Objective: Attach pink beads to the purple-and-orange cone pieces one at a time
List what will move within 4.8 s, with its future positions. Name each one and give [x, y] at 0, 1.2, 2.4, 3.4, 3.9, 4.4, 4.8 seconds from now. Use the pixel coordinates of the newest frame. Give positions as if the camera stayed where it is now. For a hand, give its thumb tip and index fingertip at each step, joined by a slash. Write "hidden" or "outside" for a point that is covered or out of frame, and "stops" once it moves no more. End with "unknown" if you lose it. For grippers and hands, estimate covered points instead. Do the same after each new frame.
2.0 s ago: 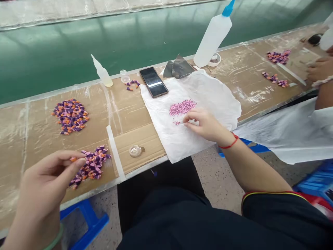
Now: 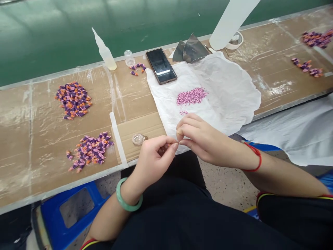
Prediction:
purple-and-orange cone piece: hidden [152, 157] hidden [114, 170] [115, 171] [118, 169] [113, 153]
tiny pink bead: [178, 142] [159, 147] hidden [124, 167] [117, 170] [121, 168] [117, 152]
left hand: [176, 144]/[178, 152] [153, 152]/[151, 159] [127, 157]/[125, 160] [119, 176]/[112, 173] [119, 176]/[111, 174] [122, 174]/[115, 172] [113, 156]/[114, 157]
right hand: [182, 139]/[184, 146] [164, 145]/[171, 153] [137, 137]/[144, 139] [127, 167]/[129, 176] [123, 169]/[132, 176] [128, 165]/[136, 174] [176, 118]/[173, 123]

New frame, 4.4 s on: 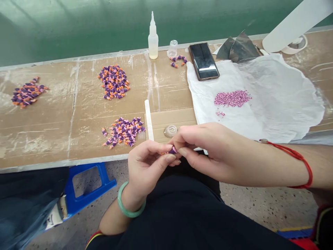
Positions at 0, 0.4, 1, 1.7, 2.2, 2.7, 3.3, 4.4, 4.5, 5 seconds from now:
purple-and-orange cone piece: [172, 150] [152, 137] hidden hidden hidden hidden hidden hidden hidden hidden
purple-and-orange cone piece: hidden hidden hidden [108, 101] [146, 116] [167, 127] [197, 143] [163, 145] [163, 145] [169, 145]
tiny pink bead: [175, 150] [155, 136] hidden hidden hidden hidden hidden hidden hidden hidden
tiny pink bead: hidden hidden hidden hidden hidden hidden [212, 141] hidden hidden [176, 143]
left hand: [177, 156]/[171, 152] [152, 139]/[153, 141] [130, 125]/[128, 121] [105, 102]/[105, 102] [149, 119]/[148, 120] [218, 140]/[214, 148] [212, 143]/[209, 151] [168, 149]/[163, 149] [169, 148]/[163, 147] [174, 150]/[166, 147]
right hand: [182, 149]/[192, 159] [232, 114]/[223, 118] [222, 117]/[222, 124] [226, 116]/[228, 123] [231, 124]/[236, 130] [223, 135]/[218, 146] [219, 140]/[222, 148] [176, 128]/[181, 132] [175, 128]/[182, 132] [177, 142]/[186, 150]

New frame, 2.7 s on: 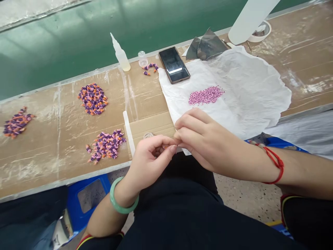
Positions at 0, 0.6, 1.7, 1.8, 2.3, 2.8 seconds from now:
purple-and-orange cone piece: [133, 140] [160, 151] [135, 156] [134, 156] [129, 158] [131, 161]
tiny pink bead: hidden [173, 147] hidden hidden [137, 155] [137, 159]
left hand: [178, 146]/[178, 153] [172, 150]/[172, 157] [140, 159]/[135, 160] [139, 158]/[134, 158] [132, 163]/[127, 161] [134, 165]/[129, 162]
right hand: [183, 140]/[182, 150] [179, 146]/[181, 153] [152, 136]/[157, 139] [148, 136]/[155, 140] [136, 154]/[146, 160] [141, 157]/[143, 165]

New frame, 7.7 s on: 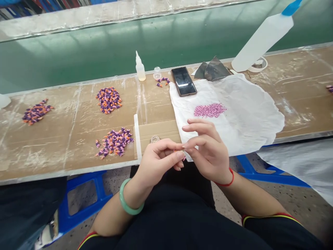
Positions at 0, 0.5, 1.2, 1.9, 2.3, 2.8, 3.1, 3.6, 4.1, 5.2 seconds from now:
purple-and-orange cone piece: hidden hidden hidden [152, 150] [142, 154] [141, 154] [142, 153] [134, 153] [138, 157] [141, 151]
tiny pink bead: hidden hidden [173, 150] [166, 147] hidden hidden hidden [145, 148] [146, 155] [145, 150]
left hand: [191, 154]/[184, 153] [176, 148]/[174, 155] [177, 152]/[169, 157] [155, 150]/[153, 147] [145, 156]/[143, 156] [143, 156]/[141, 156] [145, 155]/[143, 155] [136, 156]/[133, 155] [141, 161]/[136, 158] [144, 154]/[139, 153]
right hand: [184, 145]/[184, 150] [175, 146]/[177, 151] [177, 150]/[179, 157] [170, 146]/[173, 151] [162, 137]/[164, 137] [159, 137]/[162, 139] [159, 138]/[162, 139] [143, 150]/[150, 151] [146, 157]/[151, 160] [151, 142]/[159, 148]

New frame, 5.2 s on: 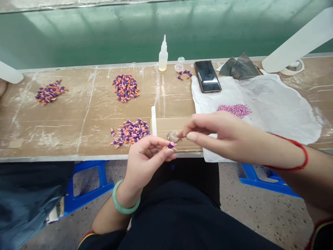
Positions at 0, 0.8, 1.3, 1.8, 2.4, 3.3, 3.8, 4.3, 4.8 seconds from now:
purple-and-orange cone piece: hidden hidden hidden hidden [163, 144] [179, 151] hidden hidden hidden
left hand: [175, 149]/[168, 147] [128, 100]/[129, 102] [130, 102]/[128, 103] [143, 126]/[140, 125] [159, 143]/[162, 146] [177, 148]/[175, 153] [212, 148]/[213, 154] [221, 148]/[220, 156] [217, 149]/[212, 155]
right hand: [186, 137]/[189, 144] [224, 119]/[219, 126] [245, 120]/[241, 122] [230, 127]/[230, 130] [226, 124]/[226, 129] [226, 125]/[222, 129] [232, 133]/[233, 140] [230, 146]/[227, 156] [222, 150]/[226, 155]

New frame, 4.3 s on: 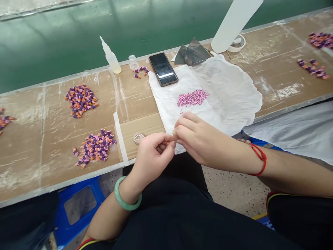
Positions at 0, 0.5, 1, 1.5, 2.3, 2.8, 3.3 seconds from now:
purple-and-orange cone piece: hidden hidden [145, 151] [126, 153] [117, 151] [116, 156] [119, 157]
tiny pink bead: hidden [168, 144] [157, 148] [146, 146] [127, 144] [124, 154] [122, 155]
left hand: [173, 142]/[175, 151] [167, 146]/[166, 152] [154, 150]/[155, 157] [127, 151]/[126, 156] [119, 153]/[114, 152] [120, 159]/[113, 157] [121, 161]/[117, 159]
right hand: [182, 138]/[182, 148] [173, 145]/[176, 149] [163, 148]/[166, 153] [146, 134]/[148, 136] [127, 145]/[134, 146] [124, 155]/[129, 156] [123, 158]/[128, 161]

